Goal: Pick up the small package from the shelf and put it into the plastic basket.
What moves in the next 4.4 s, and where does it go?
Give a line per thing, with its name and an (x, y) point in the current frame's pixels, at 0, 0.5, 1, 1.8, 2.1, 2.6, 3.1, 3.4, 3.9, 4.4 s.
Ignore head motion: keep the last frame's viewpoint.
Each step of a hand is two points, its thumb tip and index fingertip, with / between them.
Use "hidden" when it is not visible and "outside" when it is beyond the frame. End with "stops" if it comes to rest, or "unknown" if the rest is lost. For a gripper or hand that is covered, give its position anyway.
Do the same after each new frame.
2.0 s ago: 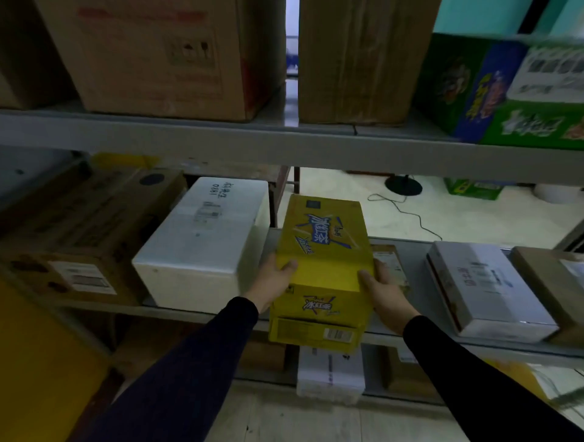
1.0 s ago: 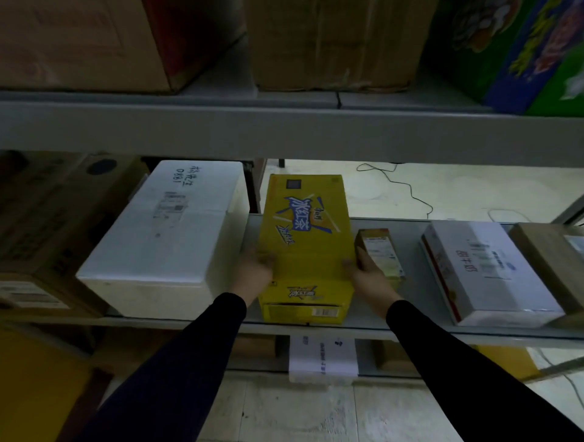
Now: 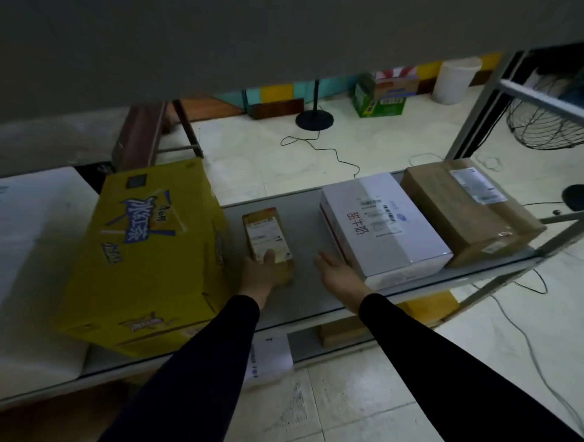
small labeled package: (268, 244) (283, 258) (291, 291) hidden hidden hidden hidden hidden hidden hidden
left hand: (272, 249)/(250, 255) (277, 273)/(278, 270) (269, 293)/(253, 284) unknown
right hand: (316, 256)/(318, 251) (311, 253)/(310, 256) (306, 279)/(301, 266) unknown

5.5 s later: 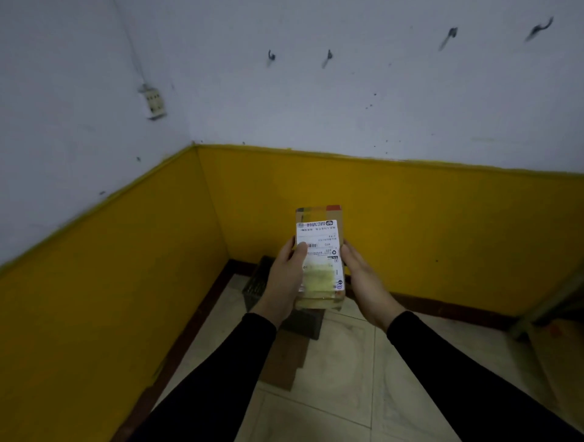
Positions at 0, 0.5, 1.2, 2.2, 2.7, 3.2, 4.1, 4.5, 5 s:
small labeled package: (319, 257) (265, 222) (301, 221) (317, 298) (315, 300) stops
left hand: (305, 242)/(309, 235) (262, 215)/(271, 209) (295, 217)/(300, 221) (312, 293)/(312, 296) (309, 297)/(308, 298) stops
right hand: (338, 242)/(334, 236) (287, 215)/(291, 215) (310, 215)/(311, 217) (321, 277)/(326, 273) (320, 280)/(323, 275) (321, 283)/(325, 279) stops

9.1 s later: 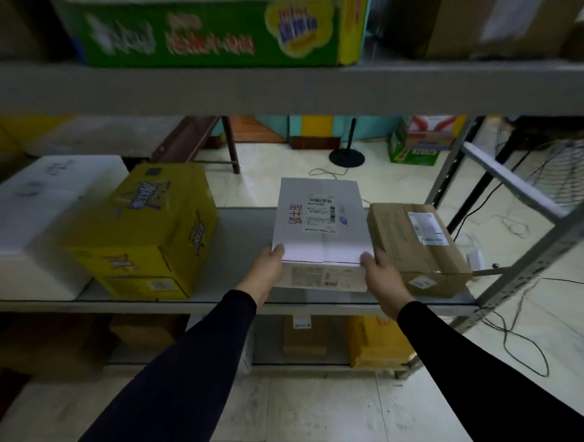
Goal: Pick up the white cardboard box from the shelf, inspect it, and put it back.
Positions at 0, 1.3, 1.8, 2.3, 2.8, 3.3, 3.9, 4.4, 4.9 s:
white box with red handle: (322, 232) (363, 352) (336, 344) (359, 302) (353, 341) (344, 356) (328, 286) (321, 266) (321, 279)
left hand: (282, 243)/(283, 243) (222, 374)/(204, 406) (208, 327)/(252, 364) (101, 267)/(254, 299) (163, 299)/(210, 382) (161, 426)/(226, 344) (197, 330)/(201, 270) (221, 306)/(214, 271) (252, 300)/(325, 340)
right hand: (363, 251)/(358, 253) (573, 317)/(491, 361) (466, 384)/(454, 325) outside/(473, 326) outside/(448, 334) (516, 370)/(458, 388) (538, 345)/(417, 325) (511, 362)/(445, 320) outside/(425, 329)

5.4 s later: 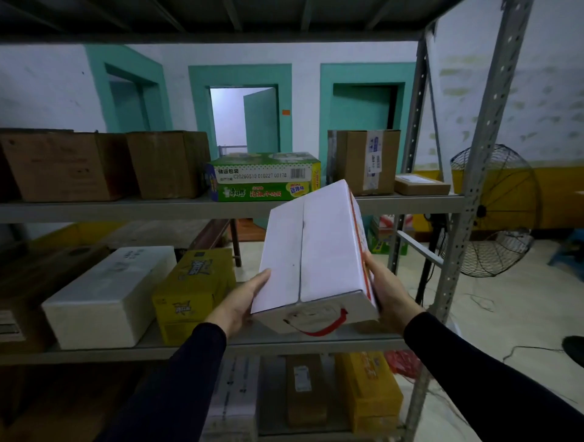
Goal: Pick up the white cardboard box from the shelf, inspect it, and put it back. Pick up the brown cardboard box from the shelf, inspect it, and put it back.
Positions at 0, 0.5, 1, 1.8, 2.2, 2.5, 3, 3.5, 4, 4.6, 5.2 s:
white box with red handle: (315, 259) (314, 273) (317, 266) (318, 279) (312, 281) (334, 285) (337, 296) (322, 291) (321, 295) (325, 288) (325, 288)
left hand: (273, 268)/(281, 280) (302, 280)/(276, 268) (315, 290)/(283, 245) (278, 265)/(274, 278) (274, 273)/(281, 284) (299, 273)/(300, 284) (308, 292)/(310, 298) (303, 292)/(306, 295) (302, 308)/(302, 306) (309, 279)/(305, 282) (366, 289)/(362, 293)
right hand: (359, 249)/(344, 256) (354, 265)/(345, 278) (333, 256)/(335, 266) (360, 262)/(343, 267) (362, 265)/(355, 273) (377, 266)/(366, 278) (367, 288)/(361, 296) (347, 294)/(344, 299) (342, 302)/(342, 309) (357, 287)/(354, 293) (408, 293)/(410, 296)

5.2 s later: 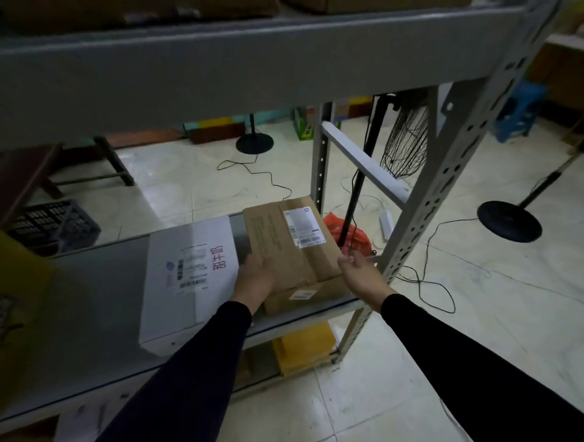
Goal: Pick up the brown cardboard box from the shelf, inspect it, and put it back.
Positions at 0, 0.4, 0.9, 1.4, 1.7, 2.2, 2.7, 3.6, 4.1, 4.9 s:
brown cardboard box with labels: (294, 252) (299, 254) (295, 248) outside hidden hidden hidden hidden hidden hidden
left hand: (269, 256)/(266, 257) (271, 274)/(267, 271) (233, 248)/(239, 254) unknown
right hand: (340, 254)/(344, 251) (341, 267)/(338, 263) (367, 245)/(352, 261) outside unknown

